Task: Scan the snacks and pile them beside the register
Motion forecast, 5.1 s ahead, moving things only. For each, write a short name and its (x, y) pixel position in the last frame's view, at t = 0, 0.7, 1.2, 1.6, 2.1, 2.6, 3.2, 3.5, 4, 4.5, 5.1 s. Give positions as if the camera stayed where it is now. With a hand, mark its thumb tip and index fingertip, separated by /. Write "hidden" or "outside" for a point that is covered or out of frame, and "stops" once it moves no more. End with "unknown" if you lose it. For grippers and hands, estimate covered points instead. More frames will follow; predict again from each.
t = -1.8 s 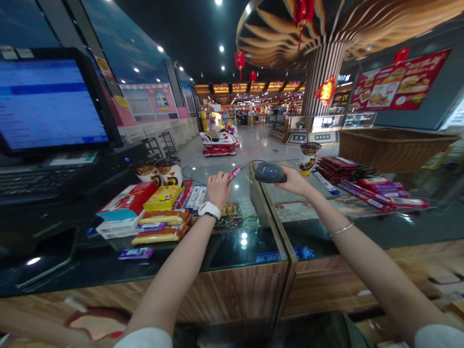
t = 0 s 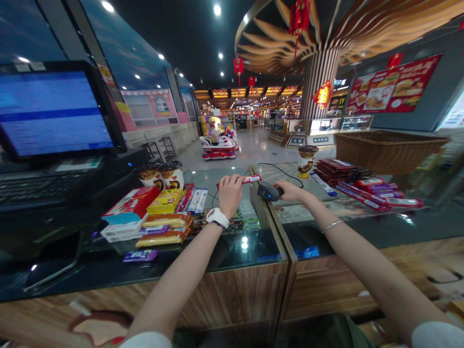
red snack stick pack: (241, 181) (247, 184) (247, 187) (210, 190) (194, 199) (188, 199) (188, 201) (187, 201) (187, 195) stops
left hand: (240, 185)/(246, 179) (247, 186)/(253, 182) (244, 191)/(249, 189) (210, 195)/(211, 189) (191, 205)/(196, 198) (192, 209)/(195, 208) (193, 211)/(195, 212) (194, 210)/(195, 210) (194, 207)/(197, 203) (222, 206)/(223, 196) (291, 206)/(291, 197)
right hand: (281, 197)/(272, 191) (264, 186)/(258, 183) (255, 190)/(250, 187) (229, 191)/(225, 187) (206, 192)/(201, 190) (197, 196)/(192, 194) (202, 204)/(192, 201) (198, 208)/(191, 202) (203, 208)/(195, 197) (237, 211)/(226, 196) (300, 202)/(291, 188)

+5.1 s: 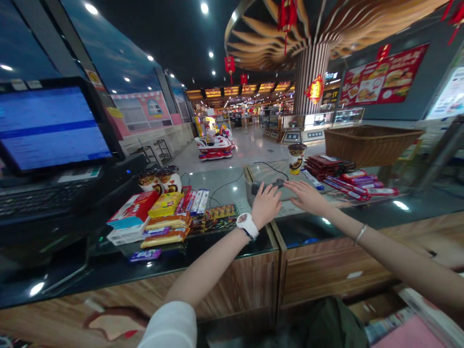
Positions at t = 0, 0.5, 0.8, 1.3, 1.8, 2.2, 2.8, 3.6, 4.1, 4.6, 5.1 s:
white and blue snack stick pack: (312, 179) (312, 179) (312, 179) (312, 174) (310, 183) (314, 189) (317, 180) (251, 181) (243, 184) (237, 183) (232, 181)
left hand: (281, 201)/(282, 193) (309, 192)/(309, 185) (305, 190)/(307, 182) (303, 190)/(306, 182) (303, 190)/(308, 182) (305, 191)/(309, 189) (308, 186)/(312, 178) (249, 186)/(249, 178) (243, 189)/(244, 182) (237, 186)/(238, 180) (232, 185)/(233, 179)
right hand: (291, 197)/(282, 184) (312, 186)/(307, 174) (314, 179)/(312, 171) (312, 182)/(311, 177) (322, 191)/(316, 187) (327, 195)/(319, 190) (324, 185)/(318, 178) (259, 181)/(251, 177) (252, 187)/(245, 181) (279, 190)/(266, 180) (270, 193)/(262, 186)

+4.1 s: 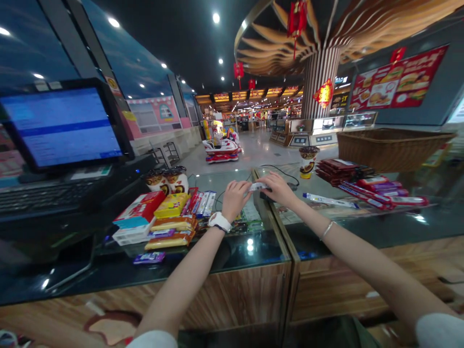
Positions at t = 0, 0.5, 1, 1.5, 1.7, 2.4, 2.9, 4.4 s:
dark handheld barcode scanner: (267, 194) (274, 194) (272, 193) (268, 184) (267, 184) (267, 185) (270, 188) (269, 198)
white and blue snack stick pack: (253, 187) (247, 185) (242, 183) (237, 183) (237, 183) (237, 184) (237, 183) (253, 189)
left hand: (253, 192)/(253, 185) (246, 189)/(247, 183) (242, 187)/(242, 181) (239, 187)/(237, 183) (238, 188)/(236, 184) (238, 188)/(236, 185) (238, 188)/(237, 184) (251, 194)/(252, 187)
right hand: (262, 190)/(255, 184) (291, 195)/(276, 184) (281, 197)/(272, 190) (272, 193)/(267, 186) (270, 194)/(267, 186) (270, 194)/(268, 186) (278, 195)/(271, 187) (265, 191)/(260, 187)

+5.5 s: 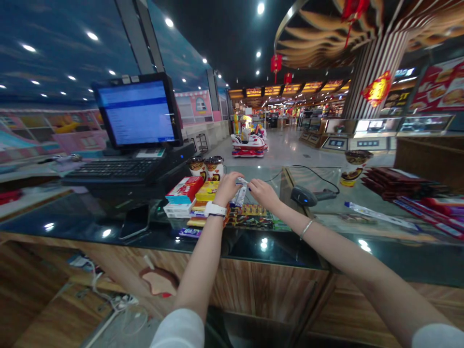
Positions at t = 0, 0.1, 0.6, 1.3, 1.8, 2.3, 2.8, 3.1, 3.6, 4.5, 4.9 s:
white and blue snack stick pack: (380, 216) (380, 216) (380, 216) (380, 216) (380, 216) (380, 216) (380, 216) (380, 216) (387, 208) (397, 210) (376, 193)
left hand: (239, 185)/(245, 178) (235, 186)/(241, 182) (235, 195)/(238, 196) (238, 197)/(240, 196) (240, 202)/(242, 192) (271, 200)/(272, 190) (354, 232)/(354, 218) (375, 225)/(373, 212) (378, 220)/(382, 211) (372, 216)/(383, 211) (360, 199)/(367, 196)
right hand: (251, 190)/(247, 190) (249, 191)/(246, 191) (246, 201)/(237, 198) (246, 204)/(238, 196) (246, 205)/(239, 195) (283, 200)/(273, 186) (361, 217)/(353, 201) (385, 218)/(381, 202) (390, 220)/(387, 204) (396, 217)/(389, 210) (374, 201)/(365, 196)

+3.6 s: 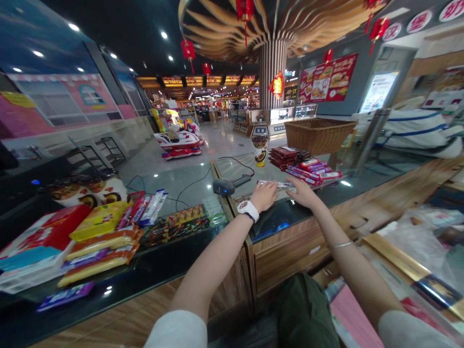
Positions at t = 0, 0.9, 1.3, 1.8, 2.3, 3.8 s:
white and blue snack stick pack: (279, 185) (282, 186) (263, 179) (213, 183) (199, 188) (183, 184)
left hand: (279, 195)/(281, 186) (275, 193)/(280, 187) (262, 184)/(267, 179) (217, 185)/(220, 180) (204, 190)/(206, 187) (186, 188)/(188, 184)
right hand: (287, 191)/(284, 180) (287, 189)/(283, 185) (270, 182)/(265, 180) (225, 181)/(222, 183) (216, 188)/(210, 187) (225, 192)/(222, 187)

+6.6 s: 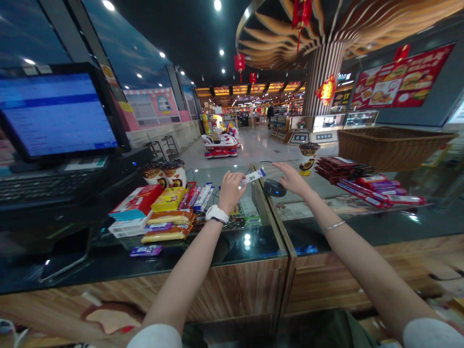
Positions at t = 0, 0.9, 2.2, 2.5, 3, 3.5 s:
white and blue snack stick pack: (246, 180) (250, 186) (201, 196) (202, 197) (202, 195) (203, 199)
left hand: (244, 183)/(246, 180) (247, 187)/(250, 185) (197, 200)/(201, 199) (202, 203)/(203, 203) (202, 201)/(203, 198) (236, 198)/(241, 188)
right hand: (281, 179)/(270, 165) (258, 188)/(253, 187) (206, 205)/(201, 199) (211, 209)/(205, 201) (212, 209)/(204, 199) (249, 199)/(239, 184)

